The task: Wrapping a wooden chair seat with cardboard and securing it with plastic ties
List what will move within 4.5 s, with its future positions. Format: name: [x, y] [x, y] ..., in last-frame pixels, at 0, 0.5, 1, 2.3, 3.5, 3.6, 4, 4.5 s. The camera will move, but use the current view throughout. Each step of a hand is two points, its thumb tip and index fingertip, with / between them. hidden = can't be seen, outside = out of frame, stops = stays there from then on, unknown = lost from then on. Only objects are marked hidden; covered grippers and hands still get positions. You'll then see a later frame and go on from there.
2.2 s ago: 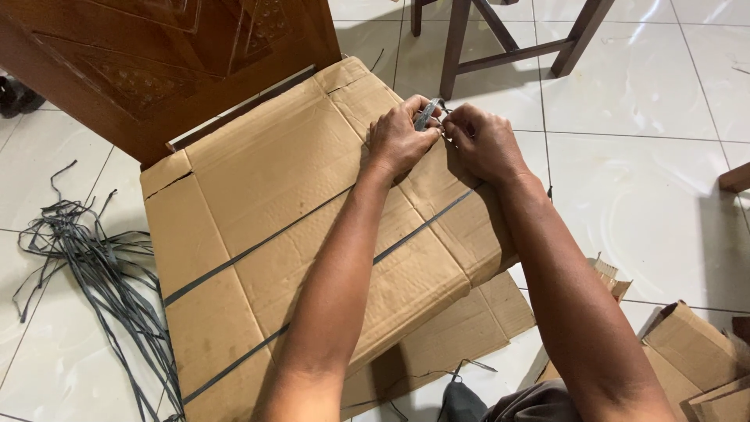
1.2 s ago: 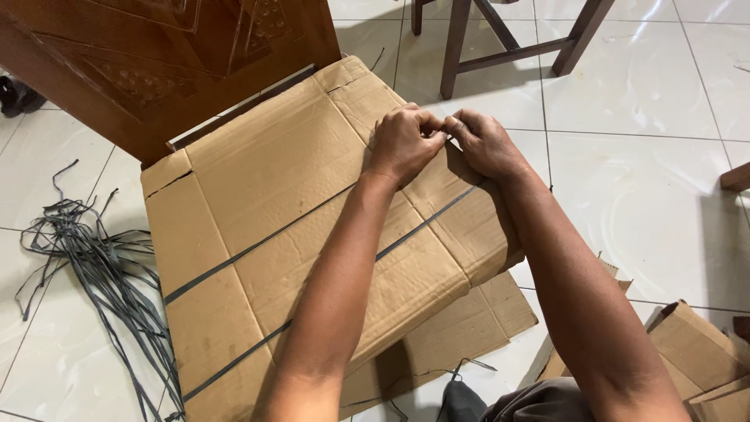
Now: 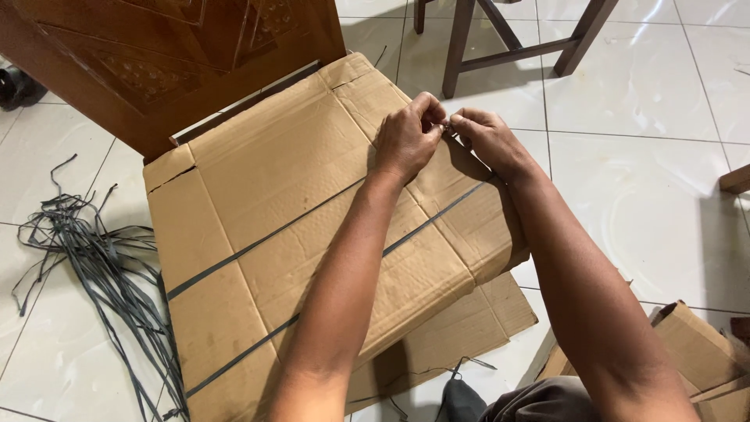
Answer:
right hand: [449, 121]/[448, 134] [449, 116]/[454, 128] [453, 116]/[451, 133] [455, 129]/[460, 141] [464, 148]/[458, 139] [463, 154]/[456, 148] [454, 147]/[451, 145] [455, 130]/[458, 144]

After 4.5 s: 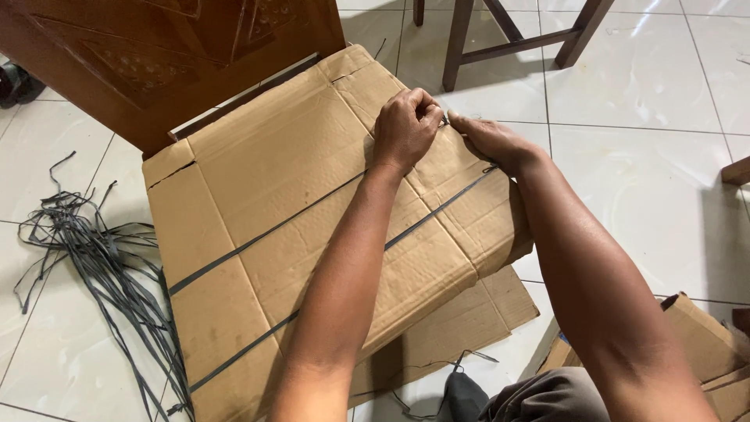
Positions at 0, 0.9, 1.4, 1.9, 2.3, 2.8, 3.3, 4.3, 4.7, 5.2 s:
right hand: [456, 123]/[458, 138] [453, 121]/[454, 140] [450, 126]/[450, 144] [449, 117]/[469, 151] [445, 130]/[449, 147] [462, 139]/[447, 141] [460, 141]/[444, 136] [461, 136]/[451, 141] [461, 137]/[448, 135] [465, 142]/[456, 141]

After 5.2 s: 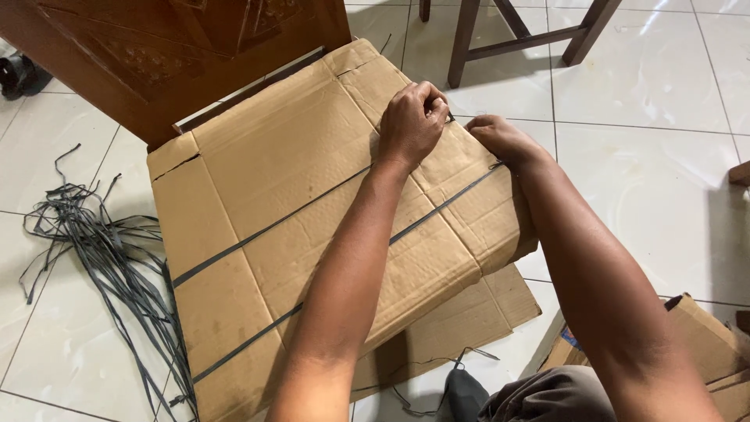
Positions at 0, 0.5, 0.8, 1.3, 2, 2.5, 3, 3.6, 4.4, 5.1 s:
black plastic tie: hidden hidden hidden hidden hidden hidden hidden hidden outside [263, 420]
left hand: [440, 104]/[441, 109] [450, 106]/[452, 91] [377, 168]/[377, 151] [275, 351]/[231, 319] [222, 341]/[191, 319] [206, 347]/[181, 318] [236, 385]/[236, 374] outside outside [284, 420]/[293, 403]
right hand: [470, 137]/[461, 136] [504, 80]/[499, 71] [490, 104]/[487, 101] [488, 134]/[497, 149] [486, 143]/[498, 154] unknown

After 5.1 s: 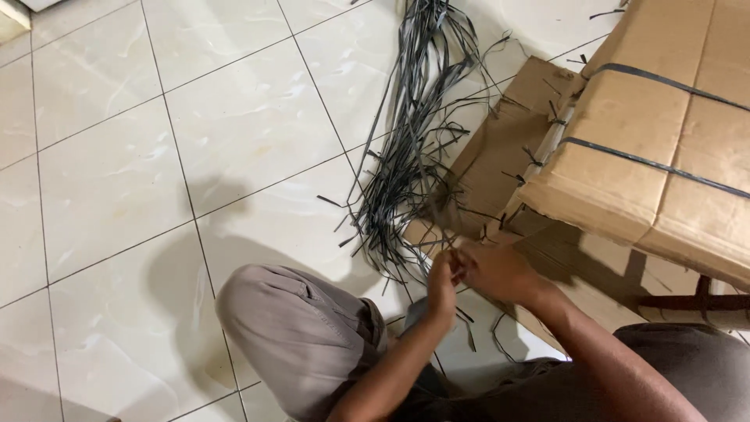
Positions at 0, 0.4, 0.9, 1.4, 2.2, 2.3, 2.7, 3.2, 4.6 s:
black plastic tie: [448, 244] [453, 270] [530, 282] [521, 264] [539, 290] [532, 289] [590, 292] [702, 297] hidden
left hand: [450, 260]/[462, 258] [440, 240]/[455, 244] [540, 304]/[556, 292] [524, 278]/[547, 288] [494, 196]/[488, 189] [500, 182]/[502, 177] [472, 171]/[478, 161] [496, 236]/[510, 263] [656, 270]/[652, 255]
right hand: [467, 265]/[468, 263] [513, 347]/[517, 346] [545, 279]/[528, 298] [566, 289]/[539, 316] [600, 258]/[601, 261] [587, 254]/[588, 257] [567, 243]/[565, 264] [715, 326]/[703, 326] outside

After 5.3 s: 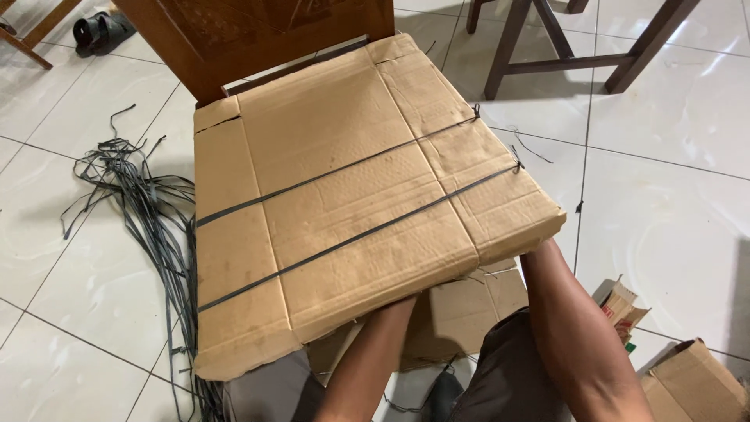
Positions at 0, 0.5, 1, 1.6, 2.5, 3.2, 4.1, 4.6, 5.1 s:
black plastic tie: hidden hidden [378, 340] [146, 287] [324, 130] [331, 130] stops
left hand: [388, 265]/[388, 253] [449, 309]/[447, 292] [351, 377]/[361, 389] [24, 256]/[48, 245] [411, 74]/[417, 79] [434, 85]/[439, 79] [430, 84]/[432, 79] stops
right hand: [535, 201]/[531, 197] [521, 162]/[516, 159] [541, 150]/[534, 152] [545, 58]/[546, 61] [460, 73]/[463, 73] [452, 80]/[453, 76] [446, 77]/[442, 73] [445, 78]/[452, 78] [441, 76]/[451, 66]

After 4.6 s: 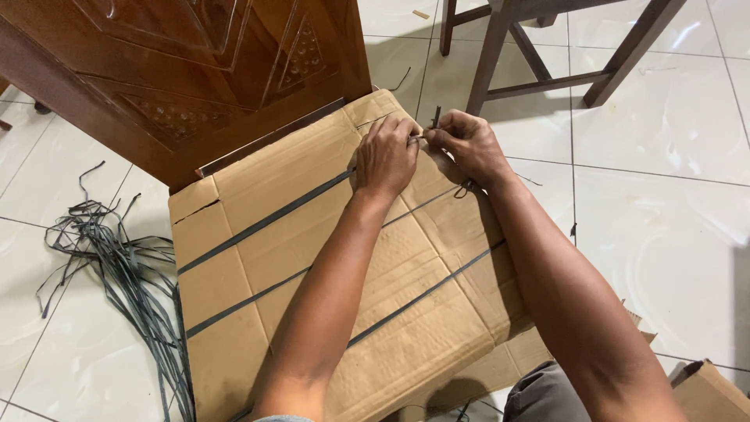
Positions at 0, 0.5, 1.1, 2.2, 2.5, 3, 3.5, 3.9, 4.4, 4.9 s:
left hand: [414, 141]/[415, 136] [413, 140]/[411, 134] [416, 133]/[414, 131] [428, 139]/[427, 128] [425, 131]/[427, 127] [421, 130]/[421, 126] [426, 133]/[425, 133] [422, 131]/[423, 131] [418, 133]/[417, 135] [420, 133]/[418, 135]
right hand: [428, 135]/[436, 133] [424, 134]/[434, 123] [425, 139]/[426, 136] [427, 127]/[431, 141] [426, 128]/[427, 135] [439, 124]/[443, 118] [444, 137]/[444, 132] [444, 123]/[446, 119] [454, 118]/[458, 117] [434, 133]/[441, 138]

